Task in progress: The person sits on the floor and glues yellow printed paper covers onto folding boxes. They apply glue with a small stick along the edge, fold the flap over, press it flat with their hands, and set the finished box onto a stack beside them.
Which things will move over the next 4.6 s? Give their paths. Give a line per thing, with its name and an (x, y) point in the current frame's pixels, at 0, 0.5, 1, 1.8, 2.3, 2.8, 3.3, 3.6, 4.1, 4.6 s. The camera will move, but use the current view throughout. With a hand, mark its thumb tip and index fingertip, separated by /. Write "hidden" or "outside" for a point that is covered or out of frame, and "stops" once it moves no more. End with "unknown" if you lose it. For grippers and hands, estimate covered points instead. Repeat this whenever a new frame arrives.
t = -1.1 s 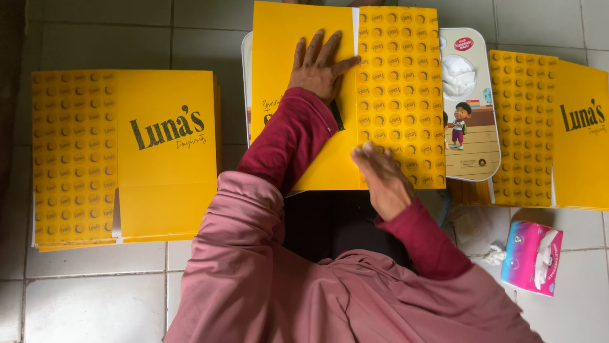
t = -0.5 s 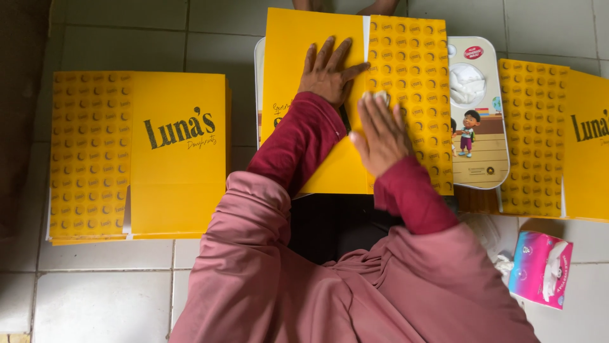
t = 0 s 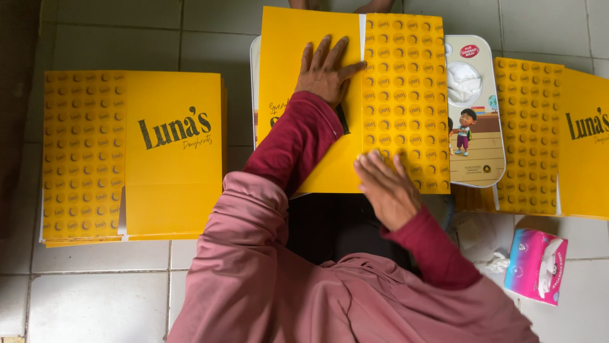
small white tissue wad: (363, 158) (369, 70) (372, 181) (371, 71) (372, 177) (365, 89) (362, 136) (367, 177) (365, 72) (362, 166)
right hand: (363, 186)/(358, 162) (355, 97)/(356, 76) (361, 212)/(361, 189) (358, 94)/(360, 74) (372, 204)/(365, 185) (378, 117)/(362, 93) (361, 163)/(357, 139) (366, 201)/(361, 185) (354, 100)/(357, 75) (355, 201)/(354, 173)

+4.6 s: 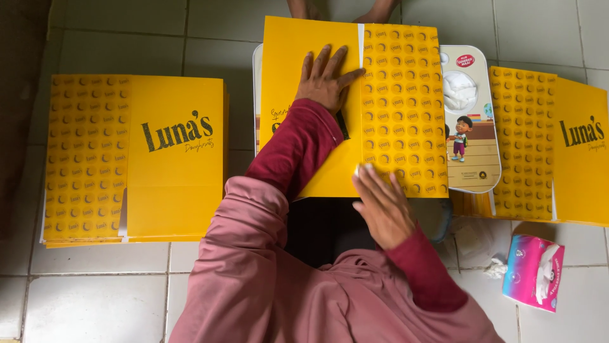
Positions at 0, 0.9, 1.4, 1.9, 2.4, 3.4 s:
small white tissue wad: (363, 171) (363, 82) (370, 177) (369, 73) (367, 175) (369, 185)
right hand: (355, 205)/(355, 177) (357, 109)/(359, 84) (368, 204)/(365, 183) (364, 95)/(361, 79) (367, 203)/(361, 182) (370, 203)/(367, 194)

